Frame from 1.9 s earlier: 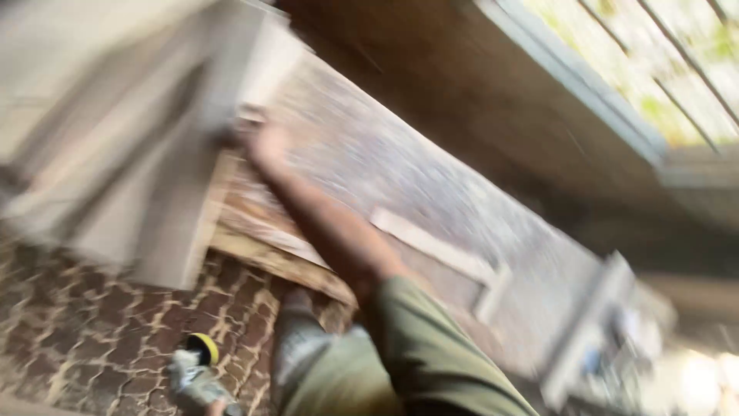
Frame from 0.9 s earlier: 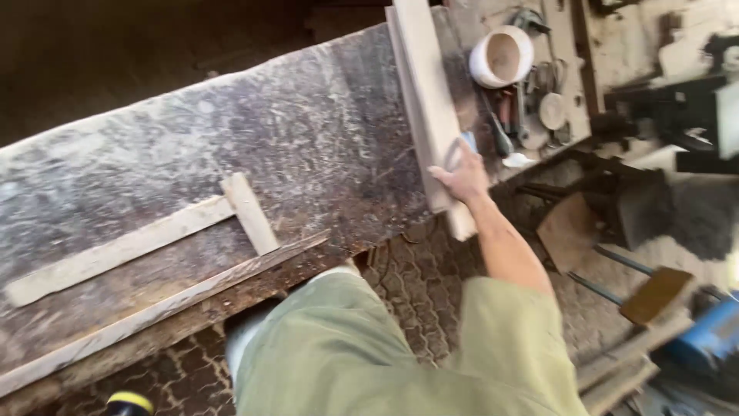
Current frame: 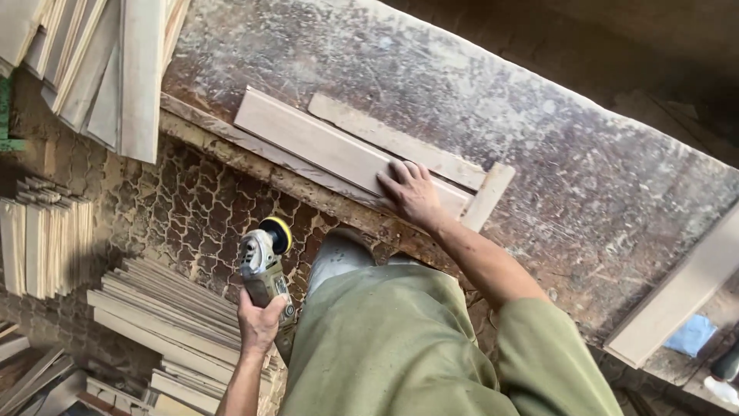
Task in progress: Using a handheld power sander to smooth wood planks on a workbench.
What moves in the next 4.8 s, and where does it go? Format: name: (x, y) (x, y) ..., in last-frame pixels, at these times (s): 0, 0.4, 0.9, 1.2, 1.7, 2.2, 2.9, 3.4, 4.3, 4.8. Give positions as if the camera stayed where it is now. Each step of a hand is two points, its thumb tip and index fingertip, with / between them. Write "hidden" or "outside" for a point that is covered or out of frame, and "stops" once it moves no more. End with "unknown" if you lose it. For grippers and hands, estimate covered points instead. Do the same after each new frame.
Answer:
handheld power sander with yellow disc: (266, 277) (224, 180) (238, 158) (352, 201) (408, 207) (213, 151) (394, 209) (206, 160) (235, 169) (334, 202)
pale wooden plank: (346, 156) (355, 159) (343, 155) (332, 148) stops
left hand: (283, 297)/(268, 287) (242, 202)/(226, 187) (256, 181)/(229, 156) (359, 226)/(335, 197) (398, 237)/(385, 212) (241, 170)/(208, 151) (385, 240)/(370, 207) (231, 178)/(201, 161) (252, 189)/(221, 164) (339, 231)/(315, 205)
right hand: (378, 199)/(377, 171) (402, 206)/(397, 182) (434, 230)/(434, 212) (457, 238)/(465, 226) (480, 233)/(492, 220) (454, 195)/(497, 160) (460, 185)/(504, 150) (454, 185)/(498, 147) (448, 181)/(497, 144) (449, 178)/(495, 142)

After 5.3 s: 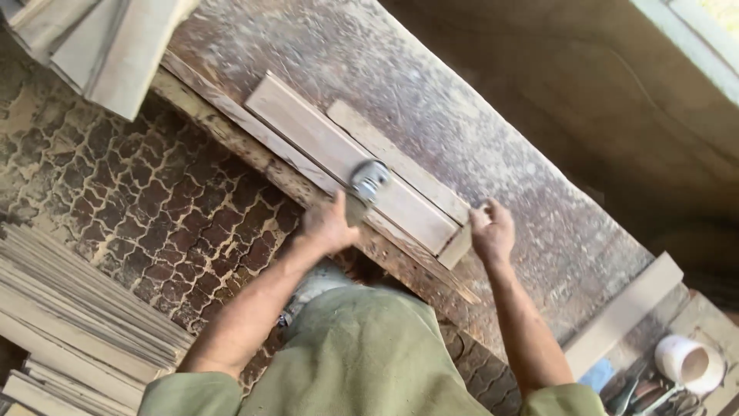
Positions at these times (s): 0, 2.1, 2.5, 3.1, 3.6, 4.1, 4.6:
handheld power sander with yellow disc: (361, 196) hidden (219, 235) (234, 285) (184, 254) (210, 122) (375, 216)
pale wooden plank: (619, 317) (619, 317) (629, 322) (398, 187) (324, 157) (323, 157) (328, 148)
right hand: (468, 213)/(483, 200) (440, 190)/(459, 180) (554, 346)/(586, 377) (434, 235)/(446, 236) (391, 208)/(414, 196) (392, 236)/(407, 211) (425, 260)/(433, 253)

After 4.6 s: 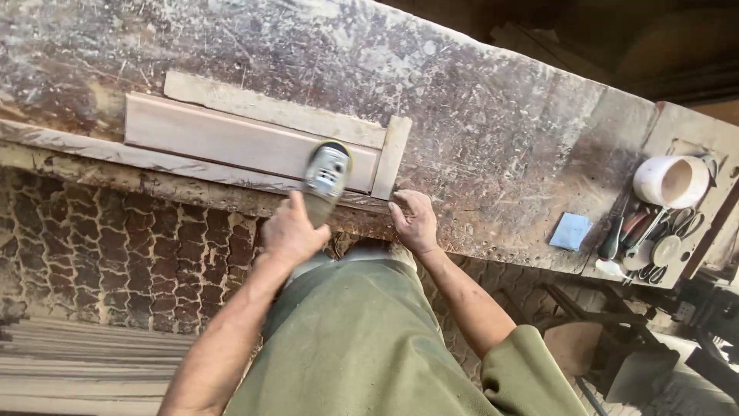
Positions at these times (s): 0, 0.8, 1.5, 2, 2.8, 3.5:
handheld power sander with yellow disc: (321, 191) (131, 180) (246, 196) (260, 193) (122, 210) (356, 250)
left hand: (323, 229)/(295, 198) (164, 197)/(122, 184) (255, 236)/(220, 206) (270, 234)/(238, 209) (154, 225)/(103, 208) (365, 286)/(342, 266)
right hand: (390, 206)/(395, 195) (374, 167)/(406, 132) (367, 164)/(408, 117) (366, 156)/(405, 107) (357, 156)/(394, 106) (374, 312)/(365, 291)

